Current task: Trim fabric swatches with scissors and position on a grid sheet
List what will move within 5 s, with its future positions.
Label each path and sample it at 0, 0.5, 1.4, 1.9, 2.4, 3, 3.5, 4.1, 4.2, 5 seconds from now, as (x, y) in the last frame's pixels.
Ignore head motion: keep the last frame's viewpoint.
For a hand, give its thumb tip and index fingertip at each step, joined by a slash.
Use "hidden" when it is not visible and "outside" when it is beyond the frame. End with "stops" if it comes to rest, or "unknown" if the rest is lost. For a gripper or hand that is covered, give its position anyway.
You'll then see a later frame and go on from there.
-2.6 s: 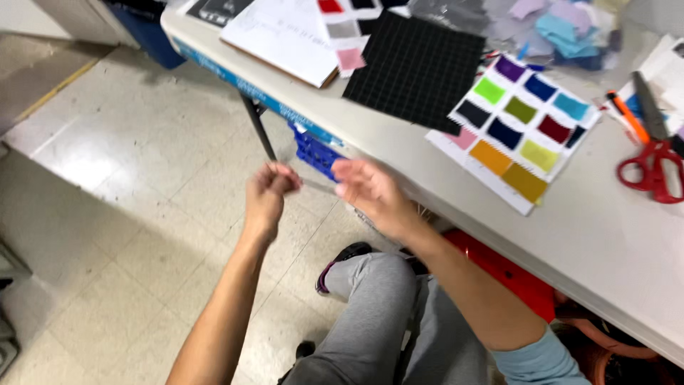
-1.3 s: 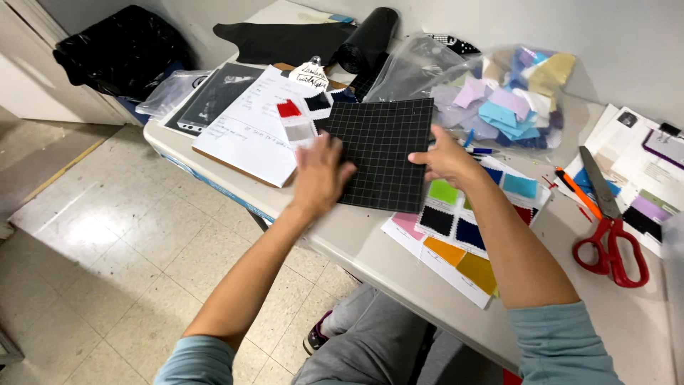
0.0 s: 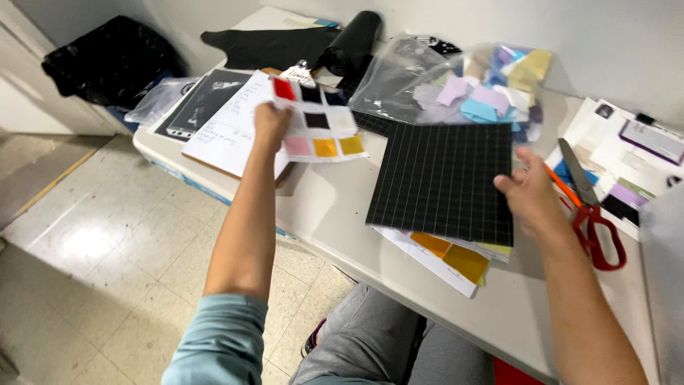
black square grid mat: (445, 180) (443, 201) stops
white card with nine satin swatches: (317, 121) (449, 111) (485, 189) (486, 189) (475, 185) (478, 162) (485, 153) (487, 154) (486, 154) (469, 184)
dark brown fabric swatch: (316, 121) (450, 108) (486, 187) (487, 186) (476, 183) (478, 160) (486, 152) (487, 154) (486, 154) (470, 181)
left hand: (290, 109)/(287, 115) (410, 92)/(409, 85) (479, 134)/(477, 139) (477, 132)/(476, 139) (473, 138)/(462, 137) (439, 109)/(449, 124) (456, 140)/(456, 137) (451, 139)/(455, 136) (462, 151)/(460, 139) (441, 178)/(438, 131)
right hand: (499, 177)/(516, 150) (504, 133)/(559, 102) (486, 132)/(485, 128) (471, 150)/(480, 130) (500, 143)/(499, 139) (516, 166)/(524, 157) (517, 161)/(530, 149) (539, 162)/(531, 157) (537, 161)/(528, 155) (520, 182)/(547, 158)

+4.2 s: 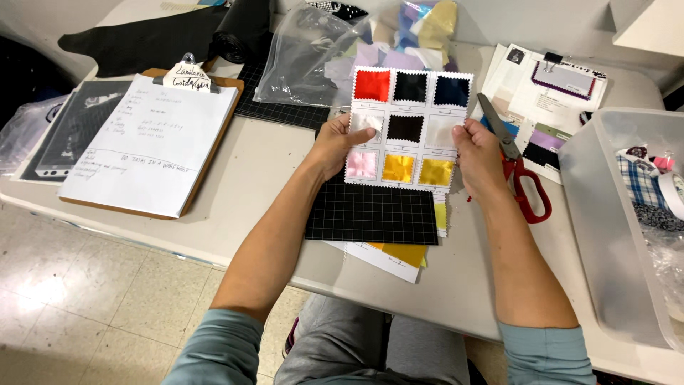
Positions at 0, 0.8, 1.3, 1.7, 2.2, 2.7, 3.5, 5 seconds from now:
white card with nine satin swatches: (404, 128) (395, 162) stops
dark brown fabric swatch: (404, 128) (395, 159) stops
left hand: (379, 130)/(375, 117) (366, 161)/(352, 111) (375, 176)/(383, 161) (376, 175)/(382, 153) (377, 175)/(382, 148) (379, 177)/(384, 159) (376, 179)/(384, 153) (387, 185)/(400, 174)
right hand: (453, 127)/(445, 122) (442, 151)/(463, 121) (382, 180)/(402, 151) (406, 171)/(402, 157) (412, 154)/(408, 149) (401, 172)/(402, 169) (410, 159)/(407, 166) (407, 154)/(405, 149)

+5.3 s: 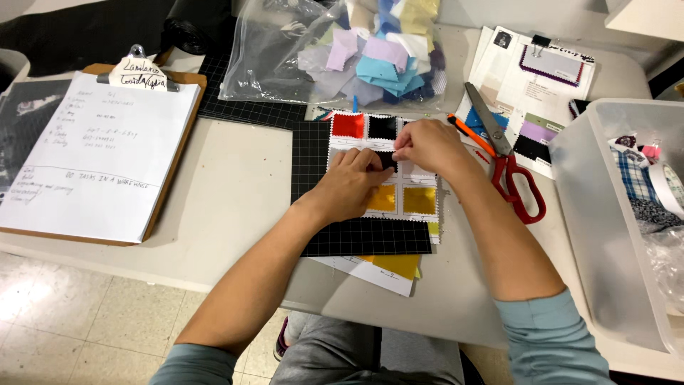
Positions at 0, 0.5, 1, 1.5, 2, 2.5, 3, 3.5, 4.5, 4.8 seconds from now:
dark brown fabric swatch: (385, 160) (385, 162) (380, 162) (381, 163) (383, 165) (384, 166) (385, 165) (384, 169) (410, 140) (401, 137)
left hand: (375, 191)/(388, 177) (373, 178)/(385, 162) (370, 181)/(367, 147) (373, 182)/(365, 147) (372, 181)/(366, 147) (373, 178)/(365, 147) (372, 179)/(365, 146) (370, 180)/(365, 148) (397, 145)/(390, 125) (389, 138)/(389, 130)
right hand: (397, 157)/(397, 153) (392, 156)/(398, 156) (381, 163)/(381, 156) (378, 157)/(380, 157) (377, 159)/(382, 161) (386, 161)/(391, 162) (384, 163)/(382, 162) (391, 163)/(389, 168) (407, 134)/(410, 126) (407, 129)/(412, 111)

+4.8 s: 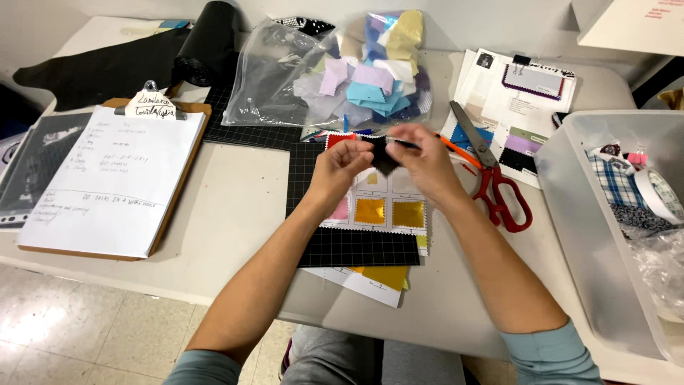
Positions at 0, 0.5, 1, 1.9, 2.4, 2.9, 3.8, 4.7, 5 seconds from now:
dark brown fabric swatch: (384, 154) (372, 148) (370, 151) (375, 143) (378, 153) (416, 137) (464, 88) (466, 68) (466, 72)
red-handled pinking shears: (489, 167) (489, 167) (489, 167) (489, 167) (489, 167) (499, 172) (515, 143) (483, 154) (481, 155)
left hand: (374, 155)/(374, 148) (359, 146)/(354, 143) (360, 152)/(361, 136) (367, 161)/(369, 135) (378, 155)/(376, 143) (417, 127)/(413, 130) (469, 77)/(454, 79) (470, 54)/(454, 60) (470, 59)/(453, 66)
right hand: (388, 146)/(393, 129) (383, 152)/(393, 145) (384, 150)/(378, 140) (386, 151)/(394, 134) (415, 141)/(423, 122) (491, 207)/(516, 198) (496, 179)/(493, 176) (484, 210)/(466, 185) (482, 206)/(463, 190)

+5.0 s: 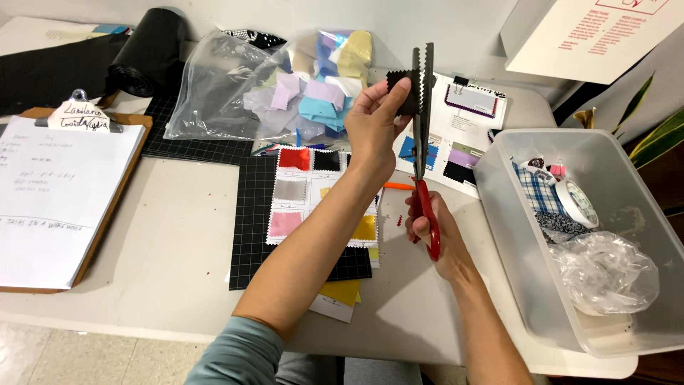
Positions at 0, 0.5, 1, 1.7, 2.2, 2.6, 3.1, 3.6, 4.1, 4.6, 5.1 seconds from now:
dark brown fabric swatch: (403, 92) (402, 94) (403, 94) (405, 96) (404, 96) (404, 97) (406, 98) (405, 96) (402, 90) (389, 96) (312, 161)
red-handled pinking shears: (421, 169) (419, 170) (418, 171) (419, 171) (417, 171) (417, 172) (418, 172) (427, 168) (422, 172) (447, 180) (447, 193)
left hand: (405, 81)/(392, 86) (405, 82)/(391, 88) (407, 82)/(392, 88) (407, 85)/(393, 91) (406, 85)/(393, 91) (406, 85)/(393, 91) (408, 87)/(396, 91) (396, 85)/(395, 89) (389, 82)/(392, 83) (389, 116)/(382, 87) (310, 179)/(313, 138)
right hand: (420, 219)/(407, 202) (419, 219)/(408, 205) (417, 219)/(407, 206) (411, 215)/(406, 211) (405, 213)/(404, 213) (403, 209)/(404, 212) (401, 211)/(404, 215) (426, 205)/(410, 205) (421, 217)/(407, 205) (427, 208)/(451, 224) (435, 220)/(468, 212)

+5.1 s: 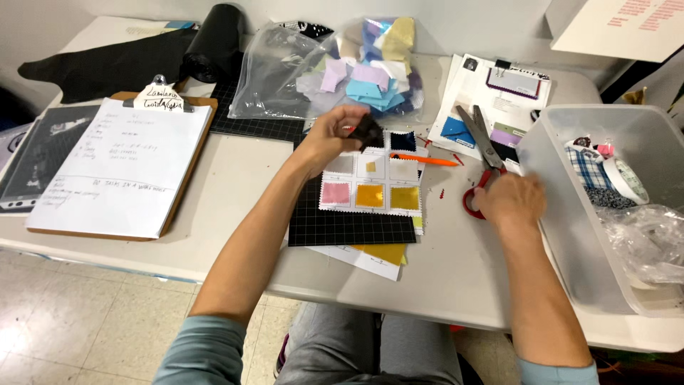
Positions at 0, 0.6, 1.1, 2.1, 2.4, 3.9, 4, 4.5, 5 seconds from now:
dark brown fabric swatch: (367, 132) (367, 159) (376, 158) (371, 163) stops
orange pen: (426, 159) (448, 137) (461, 146) stops
left hand: (363, 148)/(367, 110) (359, 170)/(367, 140) (365, 168)/(376, 139) (336, 169)/(349, 162) (358, 172)/(361, 160) (367, 181)/(363, 164) (367, 180)/(363, 164) (358, 176)/(361, 164) (337, 167)/(352, 155)
right hand: (479, 192)/(512, 186) (462, 151)/(462, 139) (389, 161)/(389, 154) (380, 164)/(376, 155) (380, 164)/(377, 155) (383, 161)/(387, 148) (383, 162)/(386, 147) (375, 185)/(373, 178) (401, 176)/(393, 162)

